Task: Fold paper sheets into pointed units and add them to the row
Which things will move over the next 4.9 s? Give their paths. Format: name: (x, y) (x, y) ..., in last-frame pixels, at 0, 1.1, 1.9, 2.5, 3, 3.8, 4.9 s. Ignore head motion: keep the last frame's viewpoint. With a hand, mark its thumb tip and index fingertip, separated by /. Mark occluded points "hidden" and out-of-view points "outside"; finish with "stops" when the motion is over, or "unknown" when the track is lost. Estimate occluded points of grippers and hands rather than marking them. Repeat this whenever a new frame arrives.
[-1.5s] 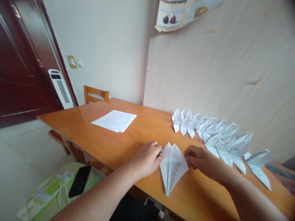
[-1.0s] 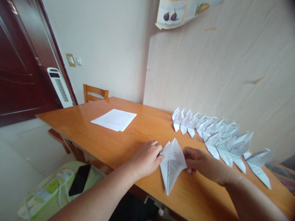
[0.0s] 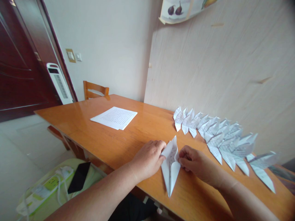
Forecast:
folded white paper unit: (171, 165) (170, 166) (167, 163) (166, 154) (169, 159) (168, 160) (169, 161)
left hand: (163, 157)/(166, 152) (171, 167)/(169, 156) (163, 168)/(175, 164) (160, 144)/(162, 148) (164, 140)/(164, 145) (166, 143)/(166, 144) (166, 143)/(166, 145)
right hand: (179, 160)/(181, 161) (176, 159)/(181, 160) (178, 156)/(175, 142) (176, 160)/(180, 159) (178, 158)/(177, 162) (176, 151)/(185, 174) (174, 158)/(171, 163)

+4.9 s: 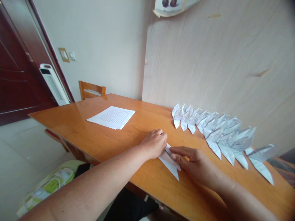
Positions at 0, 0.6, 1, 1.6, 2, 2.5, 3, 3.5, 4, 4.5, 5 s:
folded white paper unit: (168, 159) (167, 159) (168, 157) (167, 152) (168, 153) (169, 152) (170, 156) (168, 156) (169, 157) (169, 156) (168, 153)
left hand: (165, 141)/(165, 143) (166, 141)/(165, 143) (174, 142)/(171, 141) (165, 142)/(169, 144) (169, 149)/(171, 146) (171, 157)/(170, 146) (175, 154)/(170, 145) (175, 156)/(171, 145) (175, 156)/(171, 144) (175, 153)/(171, 145) (177, 136)/(175, 142)
right hand: (172, 156)/(170, 161) (174, 161)/(175, 171) (176, 153)/(173, 160) (175, 155)/(170, 156) (175, 156)/(173, 160) (177, 160)/(174, 162) (178, 158)/(180, 168) (169, 160)/(178, 170) (169, 164)/(177, 174) (172, 174)/(172, 165) (177, 154)/(177, 154)

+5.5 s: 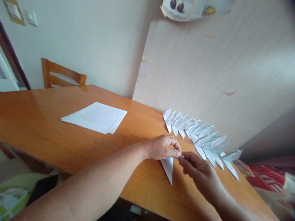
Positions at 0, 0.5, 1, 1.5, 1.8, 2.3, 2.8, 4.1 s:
folded white paper unit: (168, 163) (168, 163) (169, 164) (169, 160) (170, 160) (169, 159) (167, 156) (169, 159)
left hand: (181, 155)/(180, 156) (178, 154)/(179, 158) (177, 162)/(178, 157) (170, 166)/(178, 159) (168, 167)/(176, 163) (169, 163)/(176, 158) (168, 147)/(175, 148) (175, 173)/(173, 150)
right hand: (180, 158)/(177, 158) (180, 158)/(180, 159) (180, 164)/(178, 165) (177, 175)/(173, 178) (180, 179)/(172, 173) (175, 191)/(168, 175) (174, 190)/(167, 175) (184, 187)/(171, 175)

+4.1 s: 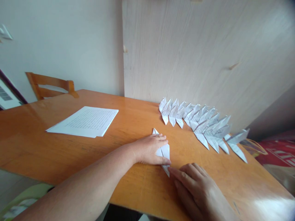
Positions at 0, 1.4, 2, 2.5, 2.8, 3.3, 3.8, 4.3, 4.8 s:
left hand: (171, 166)/(169, 143) (170, 167)/(168, 143) (171, 168)/(169, 143) (170, 168)/(169, 144) (170, 167)/(168, 143) (168, 152)/(169, 143) (164, 144)/(168, 140) (165, 143)/(168, 141) (166, 147)/(168, 142)
right hand: (180, 181)/(166, 170) (181, 185)/(169, 179) (181, 185)/(168, 174) (185, 184)/(172, 176) (182, 185)/(169, 178) (172, 190)/(165, 176) (171, 189)/(165, 177) (172, 189)/(168, 185) (185, 163)/(177, 166)

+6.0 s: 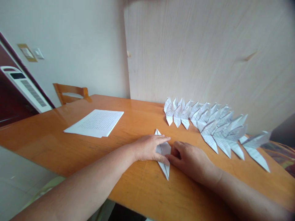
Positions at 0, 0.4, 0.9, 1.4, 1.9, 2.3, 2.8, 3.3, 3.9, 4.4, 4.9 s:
left hand: (170, 165)/(170, 139) (169, 147)/(172, 142) (167, 152)/(172, 143) (161, 145)/(171, 138) (157, 144)/(169, 138) (156, 145)/(168, 140) (159, 148)/(169, 142) (157, 148)/(169, 141) (156, 148)/(169, 141) (156, 146)/(168, 134) (158, 147)/(152, 142)
right hand: (169, 156)/(177, 158) (169, 164)/(177, 165) (167, 174)/(176, 169) (167, 159)/(163, 160) (167, 161)/(157, 155) (171, 160)/(154, 153) (172, 165)/(159, 161) (177, 179)/(169, 183) (182, 140)/(181, 141) (169, 147)/(172, 150) (169, 147)/(171, 150)

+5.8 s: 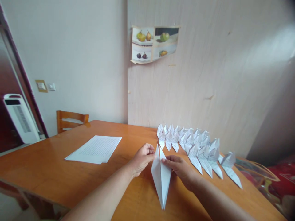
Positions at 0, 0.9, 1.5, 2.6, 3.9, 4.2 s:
folded white paper unit: (161, 173) (170, 163) (164, 156) (162, 152) (156, 147) (154, 145)
left hand: (157, 158)/(154, 151) (173, 155)/(172, 156) (166, 150)/(167, 152) (165, 149)/(163, 149) (158, 144)/(156, 145) (156, 143)/(155, 143)
right hand: (162, 159)/(161, 164) (172, 147)/(173, 155) (169, 149)/(172, 160) (163, 156)/(164, 164) (160, 160)/(164, 171) (159, 162)/(162, 171)

